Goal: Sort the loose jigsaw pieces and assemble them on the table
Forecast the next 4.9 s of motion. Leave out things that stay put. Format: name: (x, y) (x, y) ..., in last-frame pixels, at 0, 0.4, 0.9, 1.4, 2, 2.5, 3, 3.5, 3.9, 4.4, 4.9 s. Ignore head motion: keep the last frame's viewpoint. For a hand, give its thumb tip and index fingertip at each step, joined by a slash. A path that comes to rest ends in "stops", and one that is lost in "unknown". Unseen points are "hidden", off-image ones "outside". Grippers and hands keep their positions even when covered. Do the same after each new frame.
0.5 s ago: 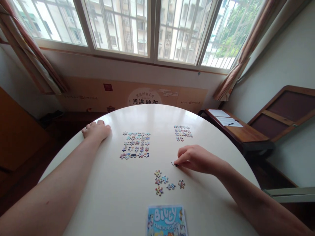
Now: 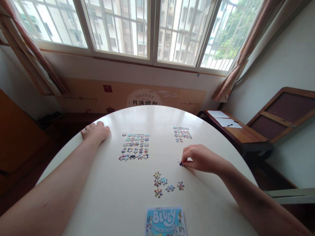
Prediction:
dark blue and white jigsaw piece: (181, 163) (188, 148) (185, 141) stops
yellowish jigsaw piece: (157, 175) (157, 175) (157, 175) (157, 175) (157, 175) (168, 165) (190, 146) (190, 142) stops
right hand: (185, 163)/(183, 168) (191, 149)/(189, 151) (188, 141)/(187, 143) (187, 141)/(184, 141) (180, 147)/(177, 147) (174, 166)/(169, 171) (191, 145)/(193, 149) (193, 144)/(191, 144) (191, 141)/(188, 141) (191, 138)/(188, 138) (167, 180)/(156, 185)

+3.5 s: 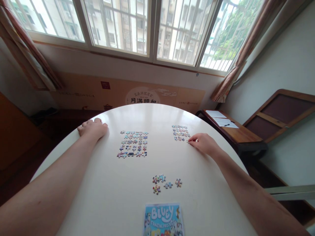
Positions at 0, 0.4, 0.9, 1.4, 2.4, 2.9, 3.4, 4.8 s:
pink and yellow patterned jigsaw piece: (156, 180) (156, 180) (156, 180) (155, 177) (193, 144) (191, 140) stops
yellow and purple jigsaw piece: (157, 189) (157, 189) (157, 189) (157, 189) (157, 189) (157, 189) (157, 189) (156, 166)
right hand: (191, 142)/(189, 143) (190, 140)/(187, 140) (189, 136)/(187, 137) (165, 178)/(154, 182) (197, 144)/(193, 144) (194, 140)/(191, 140) (194, 140)/(191, 140) (166, 171)/(156, 168)

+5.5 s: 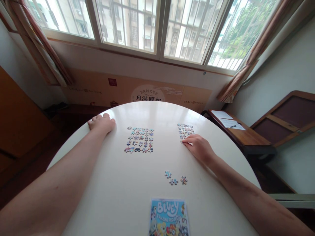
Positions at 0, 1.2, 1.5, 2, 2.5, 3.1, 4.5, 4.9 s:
light blue jigsaw piece: (168, 174) (189, 148) (189, 145) (187, 143) stops
blue and lilac jigsaw piece: (173, 182) (173, 182) (173, 182) (173, 182) (174, 182) (195, 149) (191, 143) (191, 142)
right hand: (185, 143)/(182, 143) (190, 149)/(188, 151) (191, 144)/(188, 146) (190, 143)/(187, 144) (179, 181)/(175, 186) (198, 149)/(193, 150) (194, 143)/(191, 143) (195, 144)/(191, 145)

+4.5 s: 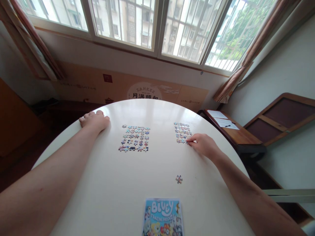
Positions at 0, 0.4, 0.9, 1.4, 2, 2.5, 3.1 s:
orange and purple jigsaw piece: (179, 179) (179, 179) (183, 176) (195, 148) (191, 142) stops
right hand: (190, 142)/(187, 142) (190, 143)/(187, 144) (189, 175)/(185, 179) (200, 148)/(195, 150) (194, 143)/(190, 144) (201, 130)/(198, 129) (200, 130)/(198, 127)

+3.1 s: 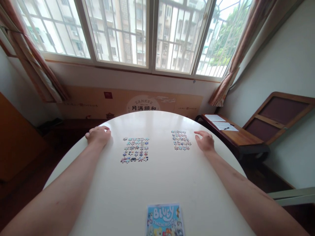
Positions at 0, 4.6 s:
right hand: (197, 136)/(194, 133) (209, 156)/(223, 154)

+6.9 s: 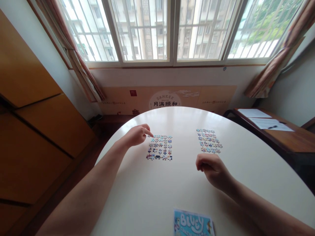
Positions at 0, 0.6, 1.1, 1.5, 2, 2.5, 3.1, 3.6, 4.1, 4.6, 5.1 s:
light blue jigsaw piece: (209, 150) (209, 150) (209, 150) (204, 153) (199, 157) (194, 161) (195, 159) (197, 159) stops
left hand: (144, 136)/(153, 138) (140, 140)/(150, 142) (142, 134)/(144, 133) (157, 128)/(156, 128) (190, 151)/(189, 151) (172, 141)/(175, 142) (164, 137)/(168, 137) (171, 144)/(175, 146) (166, 139)/(170, 140) (144, 126)/(147, 125) (141, 132)/(147, 133)
right hand: (206, 169)/(201, 174) (205, 169)/(197, 173) (203, 169)/(194, 174) (212, 160)/(203, 165) (218, 151)/(209, 152) (201, 160)/(191, 163) (202, 155)/(197, 154) (200, 159)/(196, 159) (202, 158)/(198, 155) (201, 158)/(197, 158) (207, 154)/(197, 154)

